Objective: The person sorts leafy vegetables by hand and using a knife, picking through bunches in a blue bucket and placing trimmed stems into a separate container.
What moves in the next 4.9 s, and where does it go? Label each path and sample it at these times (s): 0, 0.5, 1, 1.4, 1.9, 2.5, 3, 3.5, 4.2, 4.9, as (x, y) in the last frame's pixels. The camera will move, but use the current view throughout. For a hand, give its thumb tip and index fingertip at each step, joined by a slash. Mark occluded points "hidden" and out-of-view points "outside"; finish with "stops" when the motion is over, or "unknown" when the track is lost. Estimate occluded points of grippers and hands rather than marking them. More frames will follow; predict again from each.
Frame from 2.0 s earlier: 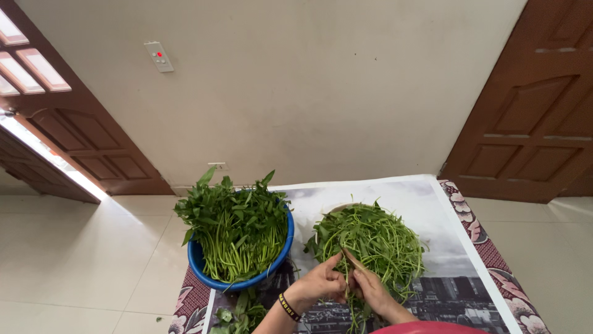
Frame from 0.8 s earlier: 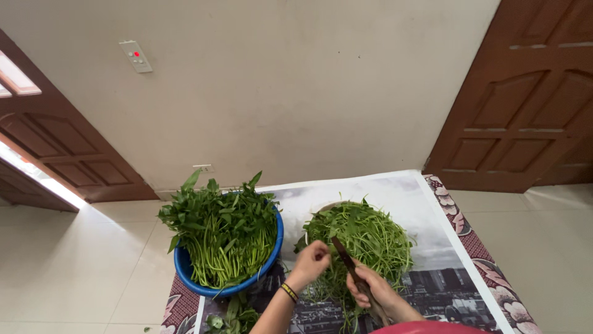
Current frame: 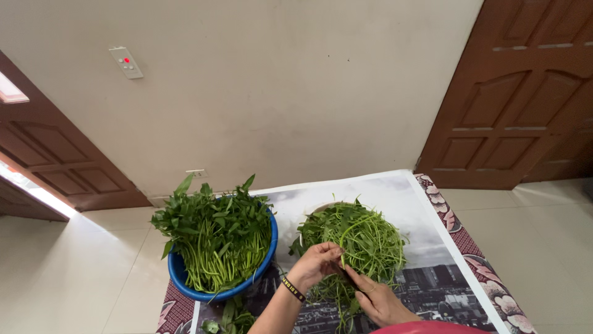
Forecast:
dark-bladed kitchen knife: (353, 282) (350, 273) (352, 264) (364, 262) (346, 271) (352, 259) (349, 270) (348, 276) (352, 265) (376, 242)
green leafy stem: (342, 244) (344, 247) (346, 261) (349, 253) (340, 239) (342, 255) (332, 245) (331, 248) (344, 261) hidden
left hand: (338, 250)/(340, 252) (342, 257)/(343, 258) (343, 274)/(348, 255) (346, 285)/(350, 248) (338, 256)/(338, 256) (340, 275)/(339, 251) (331, 255)/(334, 253) (325, 255)/(328, 251) (337, 292)/(339, 253) (342, 249)/(336, 222)
right hand: (355, 290)/(347, 261) (356, 286)/(350, 257) (353, 272)/(350, 248) (363, 255)/(360, 241) (351, 285)/(347, 257) (353, 261)/(347, 248) (351, 271)/(351, 241) (351, 287)/(346, 260) (356, 275)/(350, 252) (379, 257)/(371, 228)

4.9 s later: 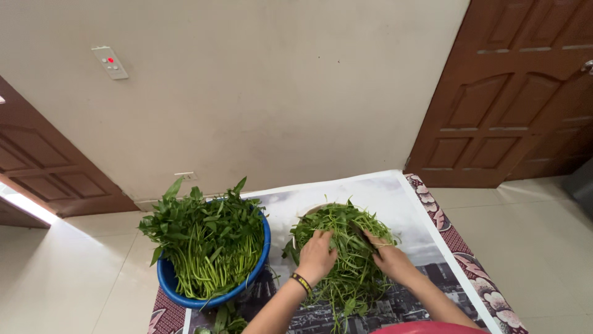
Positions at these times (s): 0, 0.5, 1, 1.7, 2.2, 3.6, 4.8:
dark-bladed kitchen knife: (370, 243) (365, 237) (349, 263) (362, 244) (368, 240) (351, 276) (362, 253)
thin green stem piece: hidden (357, 256) (344, 247) hidden hidden hidden hidden
green leafy stem: hidden hidden hidden hidden hidden (343, 227) (353, 246)
left hand: (336, 251)/(330, 223) (355, 264)/(357, 265) (342, 250)/(347, 250) (345, 273)/(350, 243) (210, 268)/(205, 269) (343, 248)/(343, 250) (342, 286)/(349, 256)
right hand: (373, 258)/(365, 229) (357, 250)/(361, 222) (355, 275)/(350, 247) (363, 245)/(359, 237) (367, 247)/(374, 229) (357, 290)/(354, 259) (360, 250)/(354, 241)

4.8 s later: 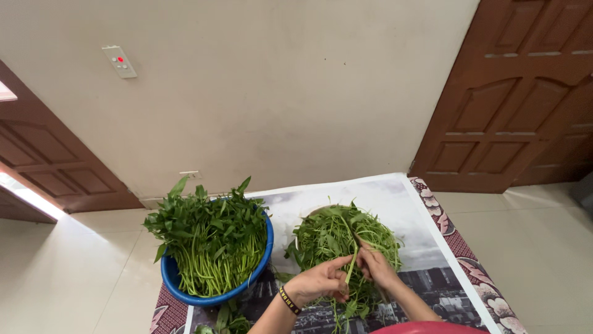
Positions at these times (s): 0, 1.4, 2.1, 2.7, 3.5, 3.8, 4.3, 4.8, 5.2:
dark-bladed kitchen knife: (364, 254) (353, 263) (352, 257) (346, 265) (374, 251) (394, 230) (389, 229) (358, 255) (362, 258)
green leafy stem: (355, 247) (345, 256) (323, 245) (338, 261) (363, 252) hidden hidden hidden hidden
thin green stem piece: hidden hidden hidden hidden hidden hidden (382, 254) (347, 234) (355, 242)
left hand: (344, 286)/(351, 257) (340, 286)/(342, 247) (327, 256)/(328, 253) (336, 286)/(337, 254) (356, 285)/(360, 232) (344, 249)/(349, 217) (376, 269)/(377, 264) (346, 234)/(350, 234) (353, 254)/(355, 237)
right hand: (362, 251)/(356, 242) (354, 267)/(349, 245) (352, 265)/(350, 245) (347, 274)/(342, 248) (374, 256)/(369, 232) (388, 237)/(389, 213) (381, 237)/(381, 213) (361, 262)/(357, 234) (365, 259)/(360, 233)

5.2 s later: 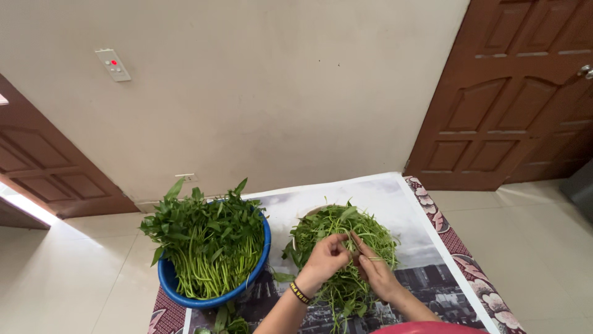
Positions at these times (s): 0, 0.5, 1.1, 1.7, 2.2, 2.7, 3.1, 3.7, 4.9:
dark-bladed kitchen knife: (358, 257) (346, 264) (365, 246) (357, 250) (384, 248) (381, 240) (386, 248) (375, 219) (305, 253)
thin green stem piece: (350, 241) (344, 254) hidden hidden hidden hidden hidden hidden hidden
green leafy stem: hidden hidden hidden hidden hidden hidden hidden (201, 256) (292, 243)
left hand: (349, 253)/(351, 236) (340, 260)/(344, 250) (319, 247)/(320, 239) (332, 254)/(329, 252) (233, 264)/(231, 265) (221, 271)/(208, 276) (202, 269)/(194, 275) (203, 270)/(203, 271) (250, 319)/(245, 320)
right hand: (360, 258)/(355, 232) (356, 274)/(346, 249) (364, 245)/(363, 231) (348, 252)/(349, 231) (361, 248)/(356, 231) (364, 246)/(355, 223) (366, 254)/(361, 241) (382, 231)/(372, 214) (290, 262)/(295, 252)

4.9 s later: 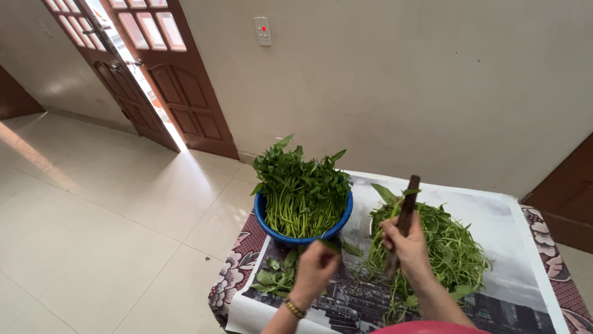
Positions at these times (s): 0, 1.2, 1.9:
dark-bladed kitchen knife: (404, 223) (454, 229) (431, 254)
green leafy stem: (394, 210) (440, 231) (429, 237)
left hand: (337, 258)/(333, 257) (416, 246)/(423, 247) (418, 243)/(424, 241)
right hand: (387, 225)/(393, 219) (436, 228)/(445, 217) (437, 266)/(433, 242)

